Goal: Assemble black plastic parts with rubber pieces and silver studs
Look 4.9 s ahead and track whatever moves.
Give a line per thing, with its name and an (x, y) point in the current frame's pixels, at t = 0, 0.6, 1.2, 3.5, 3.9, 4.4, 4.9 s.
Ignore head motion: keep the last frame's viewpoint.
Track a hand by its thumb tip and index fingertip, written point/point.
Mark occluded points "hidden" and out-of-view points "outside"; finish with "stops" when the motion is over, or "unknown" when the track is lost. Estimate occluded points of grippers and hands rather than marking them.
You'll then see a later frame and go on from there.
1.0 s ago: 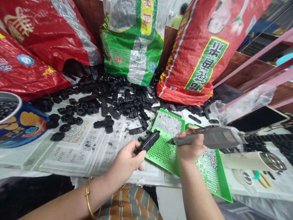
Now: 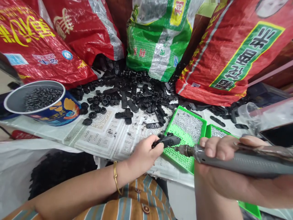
grey electric screwdriver: (240, 160) (238, 158) (234, 151) hidden hidden hidden hidden
black plastic assembly with cover: (167, 141) (164, 144) (163, 143) (122, 147) (61, 131) (86, 128) (100, 129)
black round ring piece: hidden hidden hidden hidden (86, 122) (94, 125) (107, 125)
left hand: (162, 146)/(159, 148) (162, 146)/(159, 150) (161, 147)/(159, 150) (114, 141)/(124, 145) (53, 127)/(63, 126) (83, 123)/(87, 125) (98, 125)/(104, 124)
right hand: outside/(246, 142) outside/(236, 139) (288, 167)/(221, 134) (135, 135)/(135, 128) (85, 124)/(83, 121) (95, 129)/(95, 119) (106, 131)/(109, 123)

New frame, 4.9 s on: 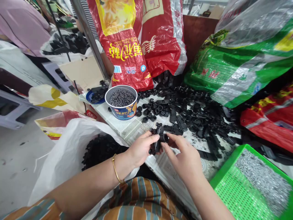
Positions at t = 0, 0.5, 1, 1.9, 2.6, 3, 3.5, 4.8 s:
black plastic assembly with cover: (158, 139) (159, 141) (165, 139) (165, 147) (174, 159) (189, 164) (235, 211) outside
black round ring piece: (164, 138) (166, 142) (170, 143) (171, 145) (181, 154) (194, 162) (242, 213) outside
left hand: (160, 136)/(161, 136) (163, 137)/(163, 138) (166, 138)/(169, 134) (168, 145)/(168, 144) (178, 145)/(181, 154) (196, 160)/(191, 165) (250, 210)/(237, 212) outside
right hand: (164, 144)/(166, 136) (169, 147)/(163, 135) (169, 146)/(171, 142) (172, 149)/(173, 137) (179, 158)/(181, 149) (230, 185)/(232, 176) outside unknown

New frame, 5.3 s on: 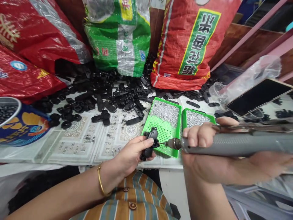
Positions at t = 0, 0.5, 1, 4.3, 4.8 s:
grey electric screwdriver: (238, 142) (225, 136) (219, 140) (205, 117) (205, 117)
left hand: (154, 139)/(152, 143) (155, 140)/(152, 143) (149, 135)/(151, 142) unknown
right hand: outside/(214, 111) (253, 142)/(202, 126) (239, 153)/(189, 128) unknown

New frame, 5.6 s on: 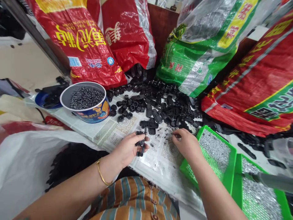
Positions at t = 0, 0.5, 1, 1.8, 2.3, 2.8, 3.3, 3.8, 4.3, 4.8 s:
black plastic chassis with small wheels: (141, 143) (153, 146) (153, 148) (154, 147) (147, 145) (146, 148) (153, 148) (152, 151) stops
left hand: (145, 136)/(145, 136) (164, 142)/(160, 140) (163, 146)/(158, 142) (163, 144)/(159, 142) (155, 137)/(152, 139) (151, 139)/(150, 140) (162, 143)/(158, 141) (161, 146)/(156, 142) stops
right hand: (174, 136)/(173, 135) (167, 144)/(163, 141) (165, 145)/(163, 144) (165, 147)/(164, 145) (172, 136)/(170, 136) (172, 130)/(171, 130) (165, 145)/(162, 146) (164, 145)/(163, 148) (164, 143)/(163, 146) (162, 142)/(163, 146)

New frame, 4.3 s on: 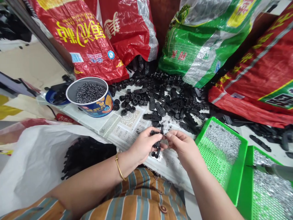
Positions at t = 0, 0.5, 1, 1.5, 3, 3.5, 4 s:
black plastic chassis with small wheels: (157, 143) (157, 143) (159, 144) (158, 145) (158, 149) (158, 149) (155, 136)
left hand: (162, 136)/(160, 133) (163, 137)/(162, 134) (165, 138)/(164, 136) (165, 139)/(163, 138) (163, 141)/(162, 139) (164, 140)/(163, 139) (160, 136)/(160, 133)
right hand: (167, 133)/(167, 138) (166, 133)/(166, 137) (166, 133)/(167, 139) (166, 134)/(168, 140) (167, 138)/(168, 145) (168, 139)/(170, 145) (158, 144)/(160, 150)

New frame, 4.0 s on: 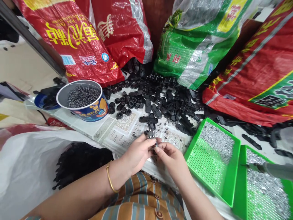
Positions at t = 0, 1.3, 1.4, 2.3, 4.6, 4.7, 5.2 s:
black plastic chassis with small wheels: (152, 139) (157, 137) (156, 136) (157, 137) (178, 153) (175, 149) (168, 154)
black plastic cover shell: hidden hidden hidden hidden (140, 72) (145, 80) (155, 132)
left hand: (156, 139)/(156, 137) (166, 137)/(164, 134) (164, 137)/(163, 134) (159, 137)/(161, 136) (144, 81)/(142, 76) (151, 88)/(148, 86) (165, 139)/(161, 135)
right hand: (155, 148)/(157, 153) (169, 139)/(167, 138) (168, 140)/(168, 135) (163, 141)/(165, 145) (175, 143)/(174, 145) (174, 140)/(173, 144) (165, 143)/(163, 146)

